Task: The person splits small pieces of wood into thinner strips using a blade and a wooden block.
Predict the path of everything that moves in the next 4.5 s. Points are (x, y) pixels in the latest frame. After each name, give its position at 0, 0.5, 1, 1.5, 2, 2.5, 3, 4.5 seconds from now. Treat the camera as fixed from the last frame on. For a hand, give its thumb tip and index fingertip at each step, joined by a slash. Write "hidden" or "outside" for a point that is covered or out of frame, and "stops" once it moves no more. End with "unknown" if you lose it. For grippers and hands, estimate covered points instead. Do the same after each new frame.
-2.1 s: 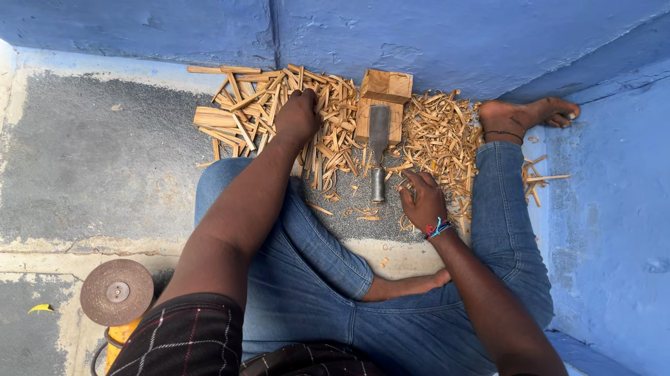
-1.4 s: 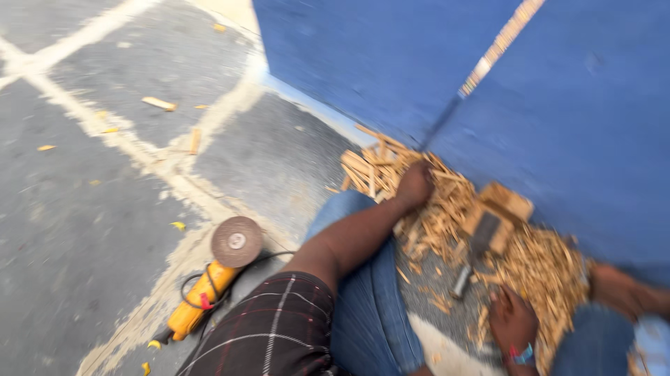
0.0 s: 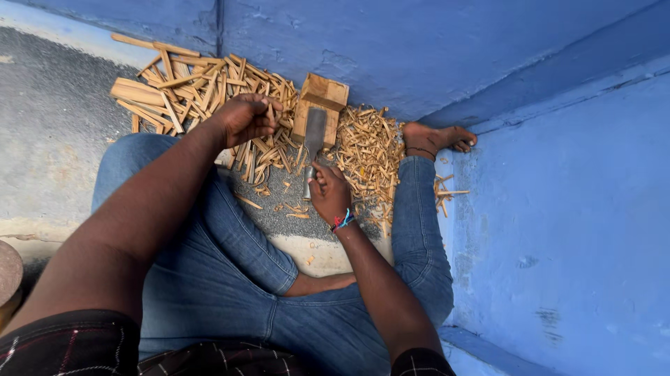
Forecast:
left hand: (269, 101)/(282, 110) (236, 91)/(239, 99) (169, 96)/(153, 85) (193, 95)/(191, 96) (196, 92)/(195, 87) (199, 89)/(193, 88) (204, 84)/(202, 93) (225, 96)/(219, 87)

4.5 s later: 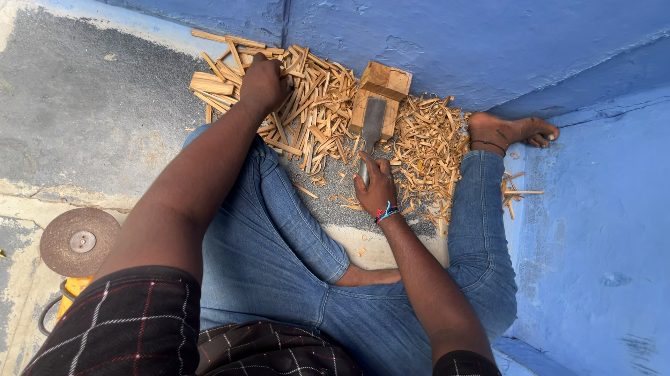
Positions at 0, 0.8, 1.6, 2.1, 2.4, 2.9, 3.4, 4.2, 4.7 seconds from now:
wide metal chisel: (370, 140) (369, 139) (371, 138) (418, 183) (412, 179) (396, 165) (382, 164) stops
thin wood strip: hidden (285, 75) (332, 100) (378, 112) (378, 118) hidden hidden hidden (398, 107)
left hand: (285, 81)/(279, 72) (282, 61)/(279, 75) (328, 82)/(327, 80) (374, 96)/(374, 93) (373, 102)/(373, 96) (376, 139)/(380, 119) (365, 134)/(374, 114) (371, 136)/(381, 119) (392, 106)/(394, 101)
right hand: (356, 177)/(363, 152) (355, 176)/(361, 150) (361, 174)/(366, 148) (421, 182)/(425, 167) (390, 188)/(390, 181) (380, 183)/(385, 175) (365, 190)/(372, 177) (371, 191)/(381, 178) (365, 189)/(374, 176)

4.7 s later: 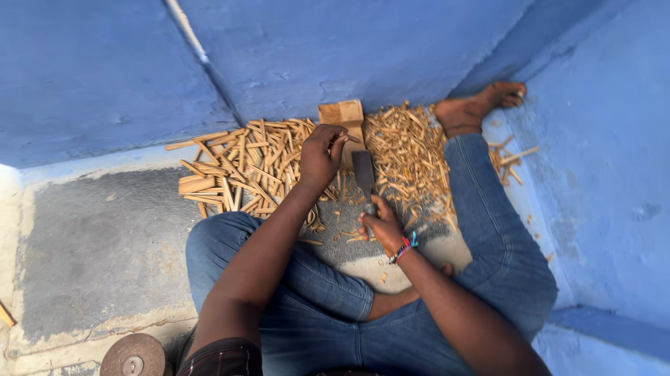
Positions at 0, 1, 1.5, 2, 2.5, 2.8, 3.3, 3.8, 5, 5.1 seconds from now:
wide metal chisel: (366, 188) (353, 175) (362, 173) (377, 170) (390, 182) (393, 183) (385, 177) stops
thin wood strip: (351, 137) (313, 145) (333, 148) (402, 185) (539, 342) (504, 286) (424, 152) (435, 139) (350, 137) (349, 137)
left hand: (344, 139)/(344, 133) (305, 136)/(306, 122) (324, 143)/(324, 127) (381, 174)/(403, 158) (542, 363)/(576, 353) (509, 292)/(520, 241) (413, 130)/(413, 124) (439, 144)/(438, 132) (345, 138)/(342, 133) (334, 149)/(336, 147)
right hand: (362, 216)/(367, 198) (349, 195)/(354, 179) (359, 194)/(362, 175) (376, 198)/(382, 173) (387, 209)/(385, 185) (389, 207)/(388, 187) (383, 198)/(381, 179) (380, 198)/(377, 184) stops

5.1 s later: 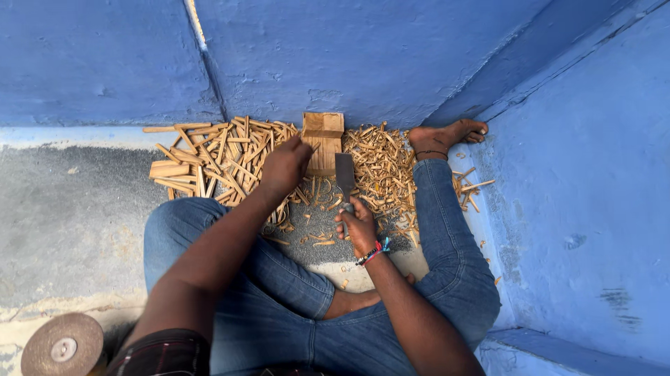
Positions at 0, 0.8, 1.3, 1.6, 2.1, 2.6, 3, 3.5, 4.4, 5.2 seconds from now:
wide metal chisel: (345, 191) (338, 186) (335, 190) (337, 194) (329, 197) (326, 191) (324, 181) (324, 170) (371, 163) (330, 182)
thin wood strip: (319, 145) (317, 151) (318, 151) (321, 150) (321, 150) (321, 150) (321, 150) (321, 150) (321, 150) (314, 158)
left hand: (306, 155)/(307, 154) (310, 169)/(313, 167) (315, 169)/(314, 166) (312, 165)/(312, 142) (354, 207)/(344, 210) (354, 195)/(342, 203) (353, 184)/(343, 191) (352, 169)/(347, 176) (309, 181)/(305, 162) (309, 175)/(306, 156)
right hand: (341, 210)/(342, 198) (334, 209)/(340, 194) (330, 209)/(334, 196) (330, 214)/(340, 200) (326, 226)/(328, 223) (325, 222)/(326, 221) (322, 207)/(322, 208) (320, 195)/(321, 195) (358, 188)/(376, 169) (326, 200)/(333, 183)

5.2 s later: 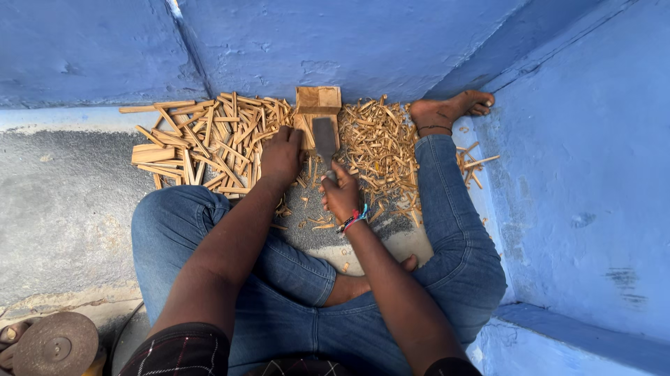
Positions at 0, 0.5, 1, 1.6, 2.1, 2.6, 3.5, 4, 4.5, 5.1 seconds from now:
wide metal chisel: (328, 159) (355, 151) (336, 174) (335, 176) (333, 176) (331, 171) stops
thin wood strip: (309, 132) (315, 128) (317, 130) (317, 129) (315, 129) (312, 121) (317, 130) (327, 146) (336, 139) (311, 131)
left hand: (304, 152)/(301, 131) (315, 152)/(319, 138) (315, 149)/(316, 137) (305, 154)/(315, 133) (303, 153)/(310, 144) (301, 124)/(306, 119) (310, 118)/(317, 122) (324, 126)/(327, 114) (339, 135)/(336, 118) (298, 120)/(292, 117)
right hand: (324, 179)/(330, 160) (352, 175)/(358, 158) (334, 193)/(340, 177) (330, 194)/(345, 172) (329, 195)/(345, 171) (329, 194)/(342, 169) (325, 189)/(339, 166) stops

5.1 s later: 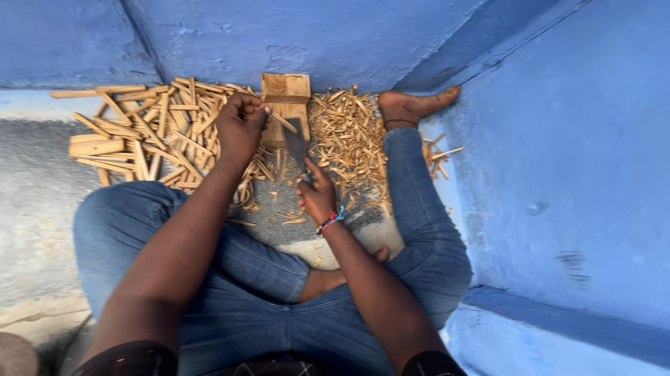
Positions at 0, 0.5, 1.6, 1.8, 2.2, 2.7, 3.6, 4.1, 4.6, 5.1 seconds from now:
wide metal chisel: (300, 160) (306, 161) (304, 176) (299, 176) (296, 164) (291, 146) (316, 161) (310, 162) (313, 166) (301, 178)
left hand: (266, 108)/(260, 105) (285, 129)/(282, 119) (328, 177)/(322, 179) (331, 182)/(321, 187) (331, 165)/(318, 175) (314, 129)/(310, 143) (281, 144)/(288, 136) (283, 142)/(285, 137) (278, 141)/(287, 126) (276, 140)/(287, 128)
right hand: (298, 181)/(307, 157) (303, 182)/(313, 161) (299, 202)/(301, 193) (297, 204)/(298, 206) (296, 194)/(298, 201) (292, 172)/(289, 166) (312, 177)/(319, 160) (307, 182)/(315, 163) (310, 187)/(319, 166) (300, 198)/(307, 177)

